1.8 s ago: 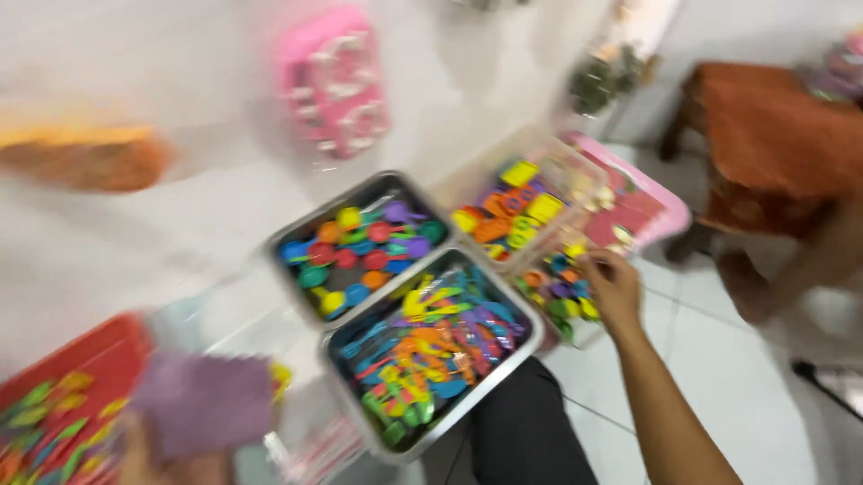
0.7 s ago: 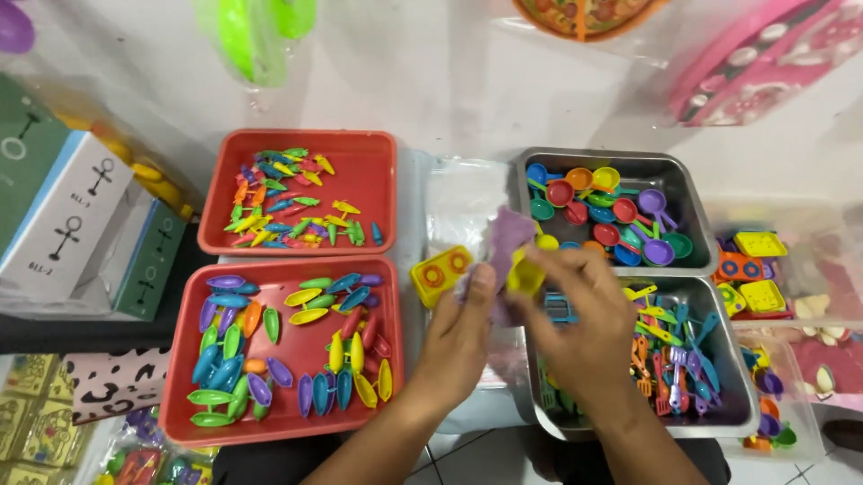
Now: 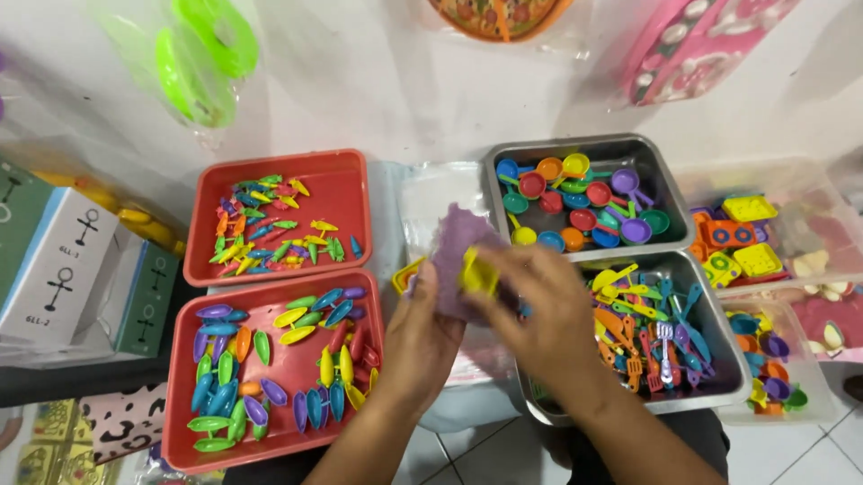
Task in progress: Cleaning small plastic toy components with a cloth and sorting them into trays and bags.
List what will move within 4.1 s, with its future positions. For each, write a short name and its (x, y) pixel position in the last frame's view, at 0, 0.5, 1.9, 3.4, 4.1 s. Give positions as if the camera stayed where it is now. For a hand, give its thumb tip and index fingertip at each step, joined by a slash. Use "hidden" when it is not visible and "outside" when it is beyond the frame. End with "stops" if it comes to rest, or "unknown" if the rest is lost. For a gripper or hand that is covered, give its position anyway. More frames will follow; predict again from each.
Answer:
purple and grey cloth: (458, 259) (471, 279) (473, 306) (464, 295) (465, 304)
small yellow toy pot: (479, 272) (508, 248) (488, 289) (478, 276) (484, 294)
left hand: (426, 273)/(460, 257) (423, 279)/(465, 259) (471, 293)/(479, 281) (457, 297)/(453, 264) (473, 287)/(459, 261)
right hand: (469, 298)/(479, 251) (493, 268)/(506, 226) (489, 316)/(507, 285) (483, 300)/(475, 275) (490, 289)/(480, 276)

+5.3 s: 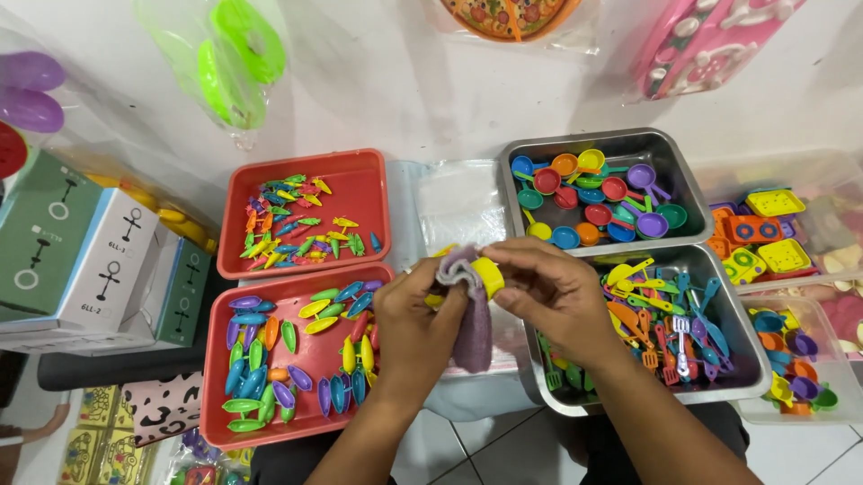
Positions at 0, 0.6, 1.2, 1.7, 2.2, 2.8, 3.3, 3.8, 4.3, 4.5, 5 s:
purple and grey cloth: (467, 299) (464, 279) (473, 288) (464, 288) (485, 289) (483, 316) (479, 295) (382, 280) (359, 277) (346, 280) (398, 276)
small yellow toy pot: (487, 276) (486, 274) (499, 268) (481, 269) (506, 298) (495, 277) (499, 295) (534, 237) (443, 257) (453, 258) (464, 218)
yellow toy stove: (440, 276) (440, 276) (440, 276) (440, 276) (440, 276) (440, 276) (440, 276) (440, 276) (389, 310) (400, 299) (438, 226)
left hand: (469, 281)/(468, 273) (469, 285)/(471, 258) (477, 284)/(474, 258) (467, 282)/(465, 256) (491, 288)/(497, 265) (478, 287)/(475, 273) (477, 288)/(493, 270) (397, 250)/(379, 255) (320, 219)/(331, 246) (312, 225)/(323, 249) (402, 272)/(375, 216)
right hand: (497, 291)/(489, 255) (484, 297)/(485, 252) (497, 284)/(498, 252) (477, 295)/(475, 251) (506, 282)/(504, 273) (507, 275)/(494, 278) (497, 282)/(497, 284) (534, 248)/(532, 213) (451, 272)/(452, 257) (463, 294)/(456, 262) (469, 241)/(470, 210)

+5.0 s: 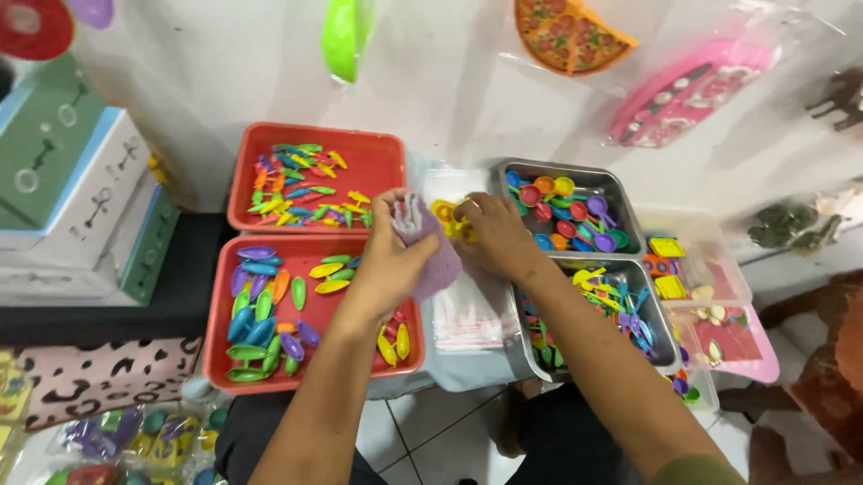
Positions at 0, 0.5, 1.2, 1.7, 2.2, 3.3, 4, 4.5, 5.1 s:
purple and grey cloth: (429, 248) (449, 236) (453, 223) (473, 234) (515, 246) (517, 287) (510, 268) (504, 250) (486, 256)
yellow toy stove: (448, 220) (469, 224) stops
red toy frying pan: hidden hidden (577, 221) (588, 211) (542, 234) hidden hidden (496, 241) (494, 246)
left hand: (437, 243)/(414, 193) (458, 214)/(438, 212) (442, 207)/(440, 203) (471, 233)/(474, 233) (490, 257)/(506, 263) (509, 275)/(506, 277) (499, 262)/(507, 253) (499, 255)/(500, 242) (483, 256)/(490, 258)
right hand: (457, 243)/(462, 217) (586, 235)/(591, 229) (576, 225)/(580, 211) (589, 213)/(593, 202) (563, 248)/(555, 222) (535, 297)/(533, 298) (530, 270)/(523, 274) (520, 270)/(519, 271) (520, 269)/(520, 268)

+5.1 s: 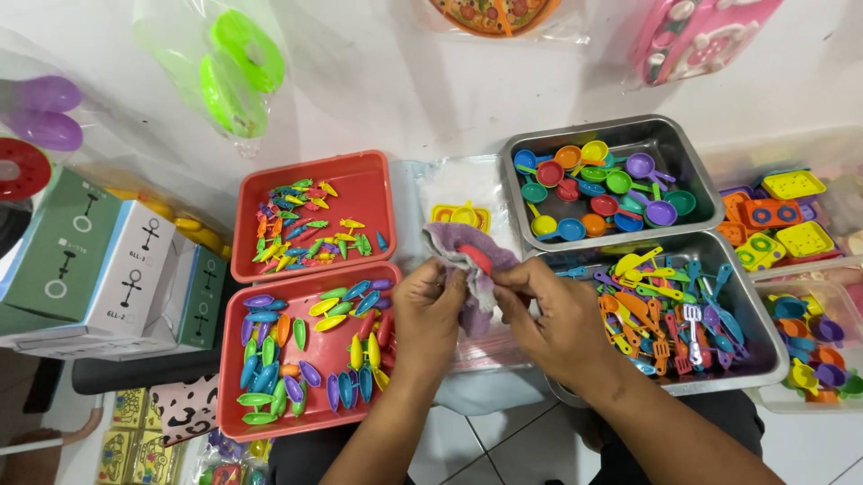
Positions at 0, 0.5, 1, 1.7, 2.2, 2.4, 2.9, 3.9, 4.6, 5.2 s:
purple and grey cloth: (469, 269) (466, 270) (496, 284) (406, 257) (416, 250) (408, 250) (425, 247) (480, 280) (507, 311) (509, 297)
red toy frying pan: (475, 257) hidden hidden (465, 274) stops
orange toy utensil set: hidden hidden hidden hidden hidden hidden (607, 305) (529, 278) (535, 265) (549, 266)
left hand: (465, 271)/(474, 272) (474, 269)/(479, 272) (507, 293)/(491, 327) (332, 243)/(379, 216) (325, 263)/(403, 223) (355, 246)/(387, 220) (417, 241)/(408, 227) (502, 291)/(492, 292) (503, 297)/(503, 295) (499, 298)/(508, 281)
right hand: (495, 288)/(494, 287) (498, 274)/(501, 262) (531, 259)/(525, 240) (515, 264)/(517, 228) (665, 302)/(664, 270) (658, 294)/(651, 280) (599, 302)/(599, 298) (507, 264)/(510, 251) (515, 272)/(515, 251) (524, 272)/(515, 255)

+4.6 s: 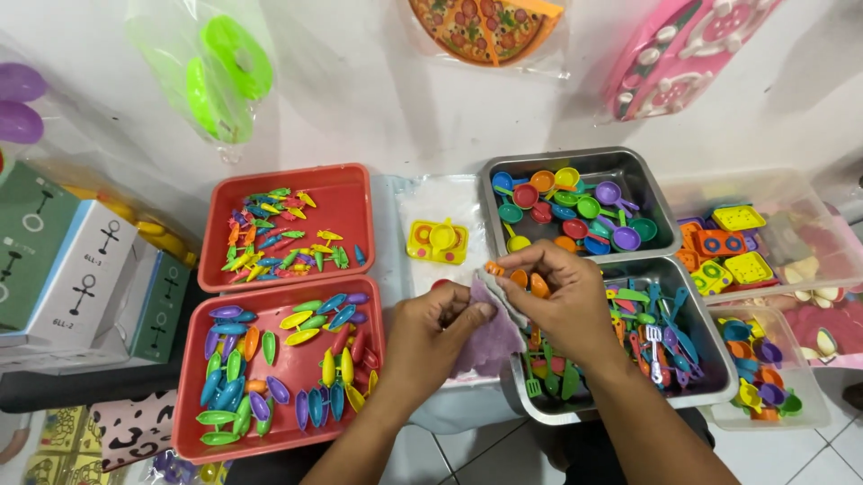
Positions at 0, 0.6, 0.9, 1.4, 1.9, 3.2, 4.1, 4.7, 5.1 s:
purple and grey cloth: (491, 326) (493, 312) (490, 316) (451, 283) (453, 283) (451, 286) (472, 313) (458, 312) (458, 312)
orange toy utensil set: (519, 282) (532, 282) (537, 290) (474, 242) (497, 278) (483, 256) (482, 266) (478, 285) (482, 277)
left hand: (488, 312)/(487, 310) (484, 313)/(492, 296) (484, 307)/(486, 289) (423, 276)/(434, 260) (439, 279)/(452, 266) (431, 271)/(447, 270) (463, 292)/(478, 284) (462, 308)/(461, 290) (459, 292)/(451, 319)
right hand: (499, 288)/(500, 267) (508, 288)/(500, 271) (503, 294)/(488, 275) (487, 300)/(489, 289) (486, 312)/(478, 261) (500, 282)/(494, 264) (502, 280)/(500, 259) (493, 292)/(488, 279) (493, 288)/(489, 275)

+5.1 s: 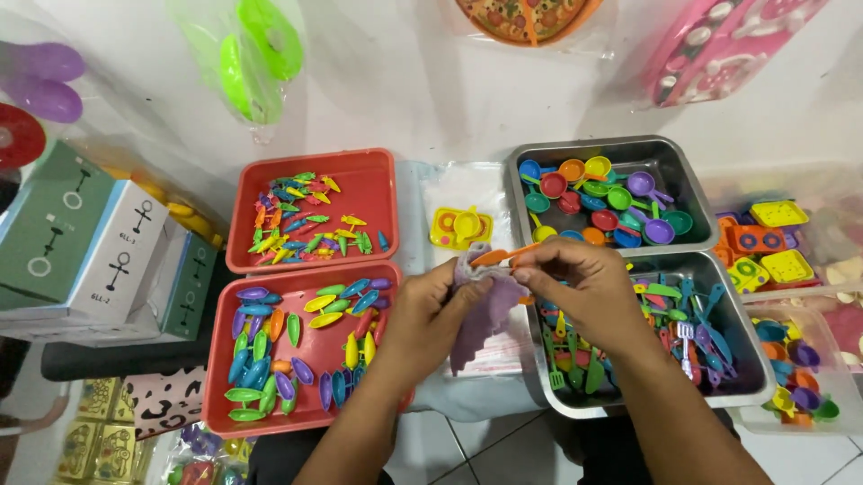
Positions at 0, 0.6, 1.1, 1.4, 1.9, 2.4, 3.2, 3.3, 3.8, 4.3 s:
purple and grey cloth: (483, 302) (472, 290) (493, 307) (504, 314) (507, 321) (502, 320) (431, 259) (398, 256) (466, 280) (511, 309)
orange toy utensil set: (507, 267) (536, 268) (519, 290) (535, 303) (543, 320) (534, 321) (544, 249) (516, 284) (475, 280) (435, 276)
left hand: (484, 282)/(475, 309) (439, 253)/(469, 260) (467, 287)/(496, 281) (505, 291)/(499, 311) (505, 300)/(512, 307) (504, 297)/(510, 295) (407, 243)/(429, 238) (337, 223)/(395, 224) (472, 274)/(463, 254) (495, 323)/(471, 300)
right hand: (518, 278)/(514, 265) (567, 246)/(577, 215) (520, 270)/(526, 242) (524, 276)/(521, 252) (527, 287)/(512, 278) (525, 292)/(514, 277) (565, 233)/(562, 220) (529, 266)/(525, 253) (502, 290)/(500, 244) (525, 308)/(511, 287)

